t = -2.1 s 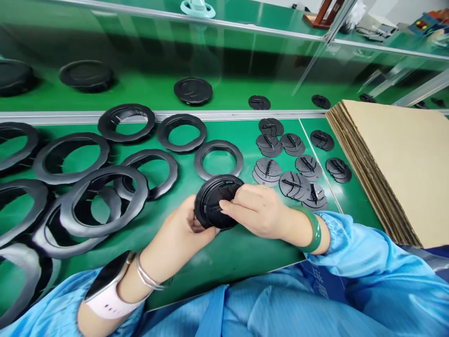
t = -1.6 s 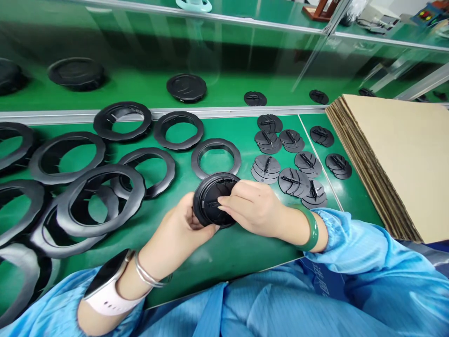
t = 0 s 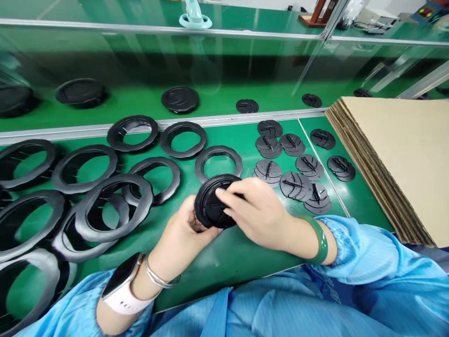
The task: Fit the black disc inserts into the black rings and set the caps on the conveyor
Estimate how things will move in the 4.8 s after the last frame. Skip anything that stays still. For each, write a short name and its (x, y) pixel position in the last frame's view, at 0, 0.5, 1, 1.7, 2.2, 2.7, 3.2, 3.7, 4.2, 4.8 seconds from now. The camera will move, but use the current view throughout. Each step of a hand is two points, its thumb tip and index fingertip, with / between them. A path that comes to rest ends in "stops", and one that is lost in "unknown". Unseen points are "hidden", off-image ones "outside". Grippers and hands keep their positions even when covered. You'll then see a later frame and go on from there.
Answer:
black plastic ring: (219, 200) (221, 211) (220, 215) (241, 156) (185, 84) (188, 91) stops
black plastic ring: (218, 166) (218, 166) (218, 166) (227, 198) (221, 205) (215, 199) (217, 197) stops
black ribbed disc insert: (220, 203) (221, 213) (220, 217) (241, 155) (185, 83) (188, 90) stops
black ribbed disc insert: (247, 106) (247, 106) (247, 106) (247, 106) (238, 107) (233, 107) (217, 184) (221, 194) stops
left hand: (224, 225)/(211, 204) (222, 221)/(216, 204) (218, 216)/(215, 208) (217, 219)/(235, 209) (211, 231)/(218, 229) (213, 225)/(210, 208) (218, 222)/(213, 205) (223, 218)/(209, 199) (222, 221)/(208, 203) (222, 220)/(207, 203)
right hand: (233, 207)/(218, 193) (229, 194)/(233, 191) (221, 224)/(221, 196) (265, 147)/(254, 147) (207, 101)/(197, 90) (234, 107)/(232, 106) (228, 178)/(226, 177) (227, 197)/(223, 199) (223, 197)/(222, 200) (223, 199)/(221, 202)

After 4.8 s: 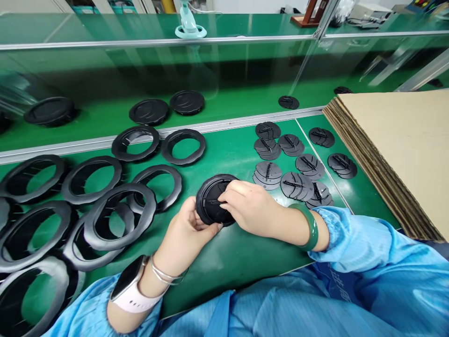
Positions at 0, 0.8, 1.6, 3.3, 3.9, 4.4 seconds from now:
black plastic ring: (219, 199) (219, 201) (214, 210) (213, 179) (201, 90) (198, 103)
black plastic ring: (121, 214) (121, 214) (121, 214) (234, 261) (233, 225) (223, 206)
black ribbed disc insert: (220, 201) (219, 203) (215, 212) (213, 176) (201, 89) (198, 101)
black ribbed disc insert: (267, 175) (267, 175) (267, 175) (267, 175) (267, 175) (257, 177)
left hand: (224, 224)/(209, 207) (226, 225)/(210, 205) (216, 210)/(211, 197) (205, 282)/(208, 263) (220, 254)/(224, 237) (220, 230)/(214, 213)
right hand: (224, 203)/(222, 205) (228, 205)/(214, 195) (224, 191)/(229, 190) (242, 157)/(231, 163) (217, 118)/(211, 109) (253, 180)/(249, 180)

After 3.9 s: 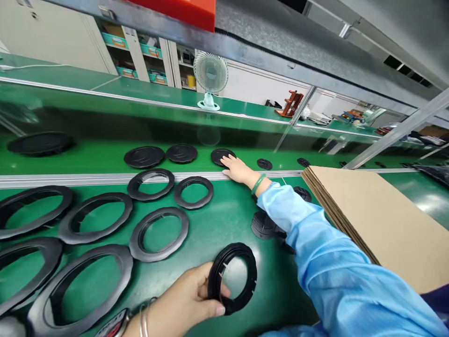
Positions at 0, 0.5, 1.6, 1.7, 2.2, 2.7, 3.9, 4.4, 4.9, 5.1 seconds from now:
black plastic ring: (223, 157) (202, 157) stops
black plastic ring: (233, 278) (227, 255) (223, 250) (222, 249) (224, 250) (224, 248) (223, 249) (224, 259) (224, 265) (224, 263)
black ribbed disc insert: (223, 156) (202, 156) stops
black ribbed disc insert: (264, 225) (256, 227) (226, 252) (226, 251) (229, 251) (230, 252) (228, 252) (225, 262) stops
left hand: (221, 315)/(225, 292) (225, 282)/(218, 263) (227, 278)/(218, 254) (227, 278)/(216, 253) (223, 280)/(213, 256) (222, 281)/(213, 258) (229, 276)/(212, 245) (222, 268)/(216, 248) (220, 266)/(217, 255) (216, 259)/(214, 249)
right hand: (226, 172)/(221, 164) (252, 228)/(248, 228) (231, 253)/(226, 252) (230, 254)/(225, 252) (233, 257)/(229, 259) (232, 260)/(228, 259) (233, 246)/(227, 229) (226, 244)/(231, 238) (222, 275)/(224, 248) (223, 264)/(225, 241)

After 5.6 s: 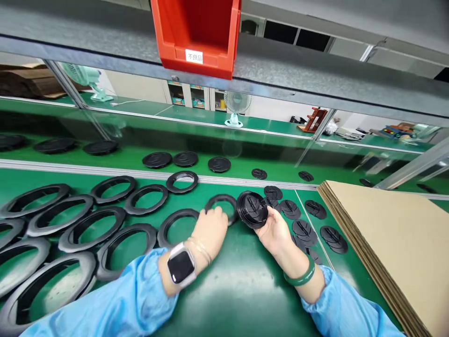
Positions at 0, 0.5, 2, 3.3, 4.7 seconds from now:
black plastic ring: (252, 210) (246, 193) (220, 163) stops
black plastic ring: (222, 210) (247, 273) (232, 246) (230, 246) (232, 250)
black ribbed disc insert: (253, 209) (246, 192) (220, 162) stops
black ribbed disc insert: (260, 173) (260, 173) (235, 242) (233, 244) (232, 250)
left hand: (218, 225)/(224, 224) (224, 277)/(234, 280) (231, 269)/(227, 243) (232, 268)/(225, 245) (230, 253)/(228, 242)
right hand: (265, 208)/(260, 202) (254, 188)/(251, 190) (240, 245)/(237, 243) (237, 250)/(234, 247) (231, 255)/(233, 235)

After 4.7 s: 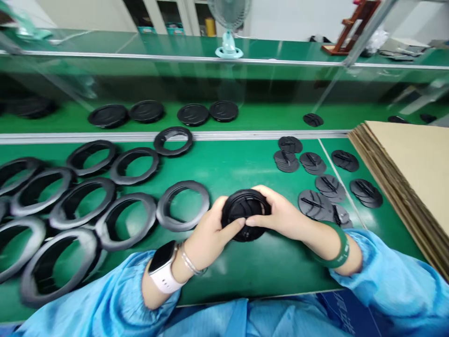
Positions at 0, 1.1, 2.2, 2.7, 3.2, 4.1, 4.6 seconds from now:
black plastic ring: (246, 214) (258, 190) (245, 94) (245, 107) stops
black plastic ring: (183, 205) (238, 222) (250, 225) (248, 217) (241, 209) (239, 204) (240, 205)
black ribbed disc insert: (246, 215) (260, 188) (245, 92) (245, 106) stops
black ribbed disc insert: (286, 161) (286, 161) hidden (279, 165) (271, 180) (245, 204) (245, 205)
left hand: (244, 218)/(240, 205) (227, 236)/(224, 239) (243, 252)/(242, 240) (242, 243)/(243, 229) (241, 232)/(237, 219) (245, 229)/(231, 205) (244, 230)/(231, 208)
right hand: (246, 222)/(245, 199) (278, 168)/(267, 167) (248, 113)/(249, 108) (282, 165)/(272, 159) (271, 178)/(270, 177) (250, 211)/(243, 211) (247, 210)/(245, 210)

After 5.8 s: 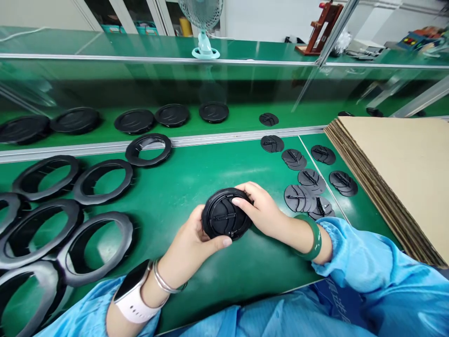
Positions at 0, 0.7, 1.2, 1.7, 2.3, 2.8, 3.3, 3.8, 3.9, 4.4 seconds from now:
black plastic ring: (227, 214) (227, 221) (225, 225) (230, 208) (244, 168) (226, 108) stops
black plastic ring: (148, 149) (148, 149) (148, 149) (148, 149) (229, 205) (229, 213) (229, 213) (226, 207) (221, 204) (214, 200)
black ribbed disc insert: (227, 215) (227, 223) (225, 227) (232, 207) (244, 168) (226, 107) stops
black ribbed disc insert: (269, 119) (269, 119) (269, 119) (269, 119) (269, 119) (258, 118) (254, 118) (244, 182) (244, 191) (250, 185)
left hand: (231, 235)/(218, 209) (224, 222)/(219, 212) (225, 225)/(221, 214) (193, 183)/(185, 164) (209, 226)/(226, 223) (214, 223)/(221, 227) (223, 236)/(222, 219) (225, 230)/(216, 215) (223, 227)/(212, 213) (221, 223)/(205, 208)
right hand: (234, 199)/(231, 196) (231, 206)/(236, 203) (228, 236)/(225, 208) (234, 205)/(234, 186) (258, 158)/(249, 157) (237, 123)/(230, 113) (253, 119)/(255, 120) (248, 176)/(246, 178) (249, 187)/(244, 188) (249, 185)/(246, 185)

